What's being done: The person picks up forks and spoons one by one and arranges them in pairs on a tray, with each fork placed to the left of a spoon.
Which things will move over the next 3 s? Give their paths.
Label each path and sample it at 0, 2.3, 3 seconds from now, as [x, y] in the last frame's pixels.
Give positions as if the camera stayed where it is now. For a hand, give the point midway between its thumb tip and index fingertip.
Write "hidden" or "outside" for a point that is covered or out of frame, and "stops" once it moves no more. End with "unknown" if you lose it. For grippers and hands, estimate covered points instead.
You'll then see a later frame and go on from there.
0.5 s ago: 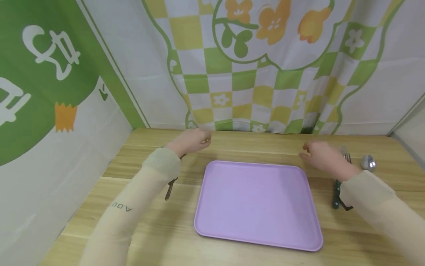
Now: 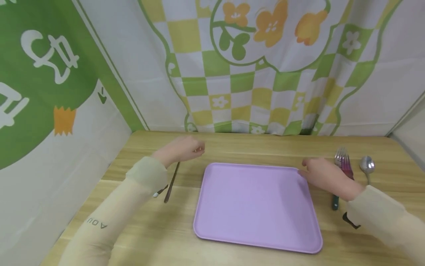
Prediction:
left hand: [197, 151] [161, 169] [163, 173]
right hand: [293, 167] [302, 197] [302, 197]

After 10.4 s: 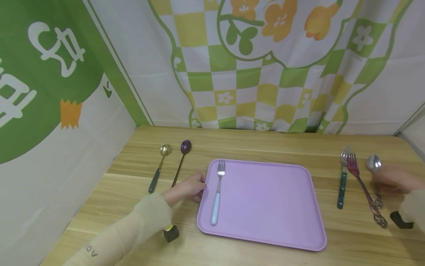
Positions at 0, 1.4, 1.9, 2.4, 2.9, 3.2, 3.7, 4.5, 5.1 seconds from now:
ornate silver spoon: hidden hidden [340, 183] [310, 188] [292, 192] [281, 191] [258, 190] [237, 192] [231, 196]

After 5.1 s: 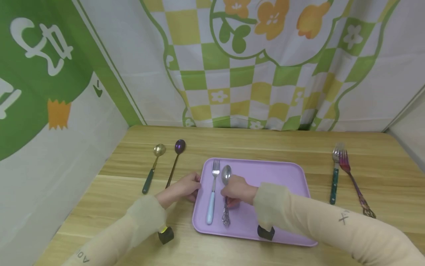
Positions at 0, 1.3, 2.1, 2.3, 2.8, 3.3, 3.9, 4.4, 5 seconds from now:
right hand: [220, 192] [221, 191] [220, 197] [222, 197] [231, 195] [242, 197] [264, 195] [274, 181] [297, 154]

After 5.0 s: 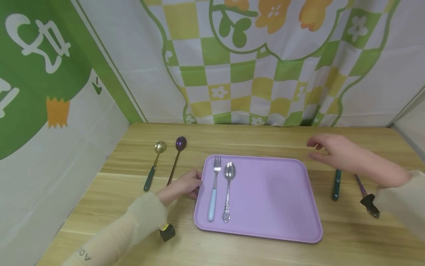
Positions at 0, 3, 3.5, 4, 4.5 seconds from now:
ornate iridescent purple fork: [360, 182] hidden hidden hidden [322, 181]

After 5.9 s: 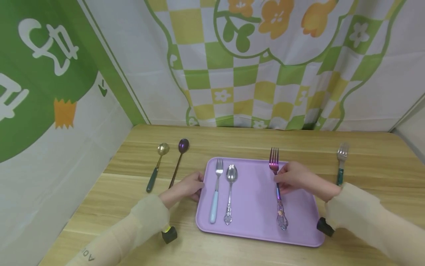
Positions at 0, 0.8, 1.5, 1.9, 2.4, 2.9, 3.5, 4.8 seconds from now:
ornate iridescent purple fork: [278, 188] [254, 192] [245, 194] stops
right hand: [268, 181] [247, 184] [239, 185] [238, 183] [239, 183] [239, 182] [240, 182] [257, 183]

